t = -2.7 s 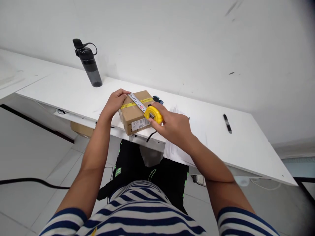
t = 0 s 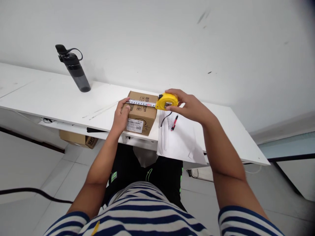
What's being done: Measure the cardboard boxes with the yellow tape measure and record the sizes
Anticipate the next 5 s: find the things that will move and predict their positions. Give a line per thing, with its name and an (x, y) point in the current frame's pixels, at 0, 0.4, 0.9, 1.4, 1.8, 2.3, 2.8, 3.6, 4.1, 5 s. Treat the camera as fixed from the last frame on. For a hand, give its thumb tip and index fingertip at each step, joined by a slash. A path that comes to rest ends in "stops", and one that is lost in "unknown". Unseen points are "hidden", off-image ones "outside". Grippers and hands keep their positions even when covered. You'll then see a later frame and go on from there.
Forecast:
small cardboard box with yellow tape and white label: (141, 113) (141, 118) (136, 107) stops
yellow tape measure: (167, 102) (130, 94) (168, 134) (168, 132) (168, 133) (168, 134) (168, 133) (167, 133) (164, 129) (168, 137)
red pen: (175, 123) (175, 123) (175, 123) (179, 108) (186, 124) (184, 123) (184, 123) (186, 123) (187, 124) (171, 123)
left hand: (128, 106)/(129, 100) (130, 106)/(119, 93) (170, 138)/(162, 124) (171, 135)/(165, 129) (170, 135)/(165, 129) (171, 136)/(165, 129) (171, 136)/(165, 129) (171, 136)/(165, 129) (167, 129)/(162, 124) (176, 152)/(166, 132)
right hand: (167, 109)/(164, 93) (131, 101)/(127, 85) (186, 128)/(176, 110) (179, 114)/(176, 113) (178, 117)/(174, 124) (174, 119)/(175, 126) (175, 119)/(176, 126) (177, 119)/(177, 126) (177, 120)/(178, 127) (180, 141)/(169, 122)

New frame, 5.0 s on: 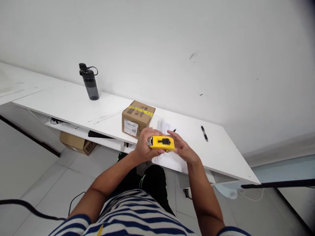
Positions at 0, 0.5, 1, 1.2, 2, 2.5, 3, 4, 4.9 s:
small cardboard box with yellow tape and white label: (138, 119) (137, 126) (139, 123) (138, 124) (139, 121) (138, 121) (139, 120) (143, 124) (143, 129)
yellow tape measure: (162, 142) (142, 112) (132, 103) (134, 105) (153, 112) (154, 112) (162, 114) (149, 98) (137, 104)
left hand: (166, 154)/(161, 137) (129, 113)/(124, 104) (131, 114)/(127, 105) (132, 114)/(128, 105) (132, 113)/(131, 107) (137, 113)/(136, 104) (136, 111)/(134, 102) (135, 112)/(120, 97) (135, 112)/(137, 109)
right hand: (172, 147)/(165, 131) (137, 115)/(140, 104) (130, 106)/(127, 99) (132, 106)/(128, 99) (150, 114)/(146, 108) (152, 116)/(147, 109) (160, 120)/(160, 101) (146, 97)/(147, 87) (135, 106)/(136, 89)

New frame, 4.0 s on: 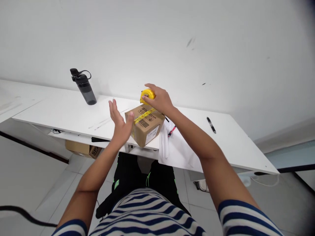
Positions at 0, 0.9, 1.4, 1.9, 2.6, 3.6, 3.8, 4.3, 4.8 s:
small cardboard box with yellow tape and white label: (145, 124) (145, 129) (145, 129) (147, 124) (146, 128) (139, 131) (141, 132) (143, 133) (142, 129)
yellow tape measure: (147, 96) (136, 105) (144, 109) (170, 126) (146, 107) (135, 113) (130, 117) (145, 119) (175, 121)
left hand: (134, 115)/(116, 101) (135, 114)/(137, 109) (135, 114)/(137, 105) (133, 114)/(138, 108) (131, 113)/(135, 106) (118, 127)/(119, 121) (131, 129)/(120, 118) (128, 130)/(129, 120) (127, 128)/(129, 118)
right hand: (144, 97)/(144, 86) (134, 108)/(132, 89) (140, 114)/(139, 99) (165, 130)/(168, 112) (141, 110)/(144, 92) (130, 119)/(128, 107) (126, 122)/(122, 110) (141, 125)/(137, 114) (172, 126)/(169, 115)

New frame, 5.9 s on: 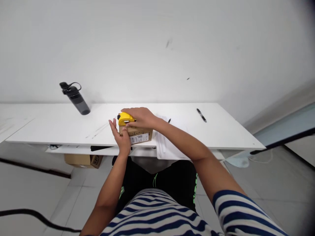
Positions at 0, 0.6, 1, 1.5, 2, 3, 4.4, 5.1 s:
small cardboard box with yellow tape and white label: (137, 131) (139, 116) (141, 113) stops
yellow tape measure: (125, 119) (139, 103) stops
red pen: (168, 123) (168, 123) (166, 122) (179, 122) (179, 123) (179, 124) (178, 124) (169, 125)
left hand: (123, 127)/(109, 120) (126, 114)/(128, 112) (127, 105)/(130, 105) (126, 105)/(130, 105) stops
right hand: (127, 124)/(121, 113) (153, 99)/(152, 96) (172, 121)/(167, 121) (171, 122)/(172, 130) (168, 125)/(173, 132) (169, 125)/(176, 132) (171, 123)/(171, 123) (171, 123)/(170, 121)

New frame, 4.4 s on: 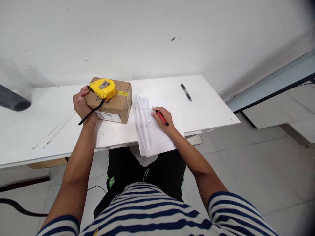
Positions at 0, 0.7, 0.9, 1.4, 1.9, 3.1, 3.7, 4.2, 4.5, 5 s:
small cardboard box with yellow tape and white label: (109, 102) (109, 102) (109, 102) (110, 102) (112, 110) (119, 114) (118, 113) (118, 117) (120, 116) (120, 116)
yellow tape measure: (103, 88) (103, 88) (103, 88) (103, 88) (110, 96) (131, 99) (140, 97) (98, 88) (106, 84) (108, 87)
red pen: (160, 117) (150, 117) (153, 115) (152, 123) stops
left hand: (76, 94)/(86, 94) (75, 94)/(86, 95) (76, 94)/(86, 94) (81, 96)/(87, 94) (94, 109)/(81, 104) (95, 110)/(95, 98) (95, 105)/(94, 95) (95, 114)/(80, 105) (102, 104)/(94, 98) (103, 105)/(95, 99)
right hand: (152, 114)/(151, 112) (152, 113)/(150, 109) (151, 113)/(153, 105) (158, 107)/(161, 99) (97, 94)/(111, 87) (126, 108)/(119, 93) (135, 106)/(130, 87) (90, 95)/(85, 75) (98, 85)/(97, 70) (101, 92)/(98, 81)

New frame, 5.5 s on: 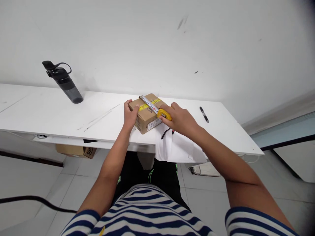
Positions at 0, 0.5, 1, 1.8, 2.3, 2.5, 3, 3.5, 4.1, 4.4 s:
small cardboard box with yellow tape and white label: (148, 113) (146, 114) (133, 116) (126, 124) (130, 123) (131, 124) (129, 119) (130, 120) (130, 124) (121, 118)
yellow tape measure: (164, 115) (163, 109) (141, 92) (116, 102) (114, 103) (118, 105) (155, 108) (137, 101) (117, 103) (133, 92)
left hand: (138, 106)/(132, 101) (137, 106)/(132, 101) (115, 119)/(111, 114) (107, 114)/(108, 106) (114, 113)/(110, 106) (114, 114)/(113, 107) (113, 114)/(113, 106) (113, 114)/(112, 106) (113, 114)/(111, 107) (98, 116)/(100, 110)
right hand: (161, 117)/(160, 108) (160, 113)/(158, 103) (138, 96)/(138, 79) (113, 106)/(110, 89) (114, 107)/(107, 90) (118, 108)/(109, 93) (156, 112)/(151, 98) (135, 108)/(132, 84) (118, 109)/(112, 89) (130, 98)/(137, 73)

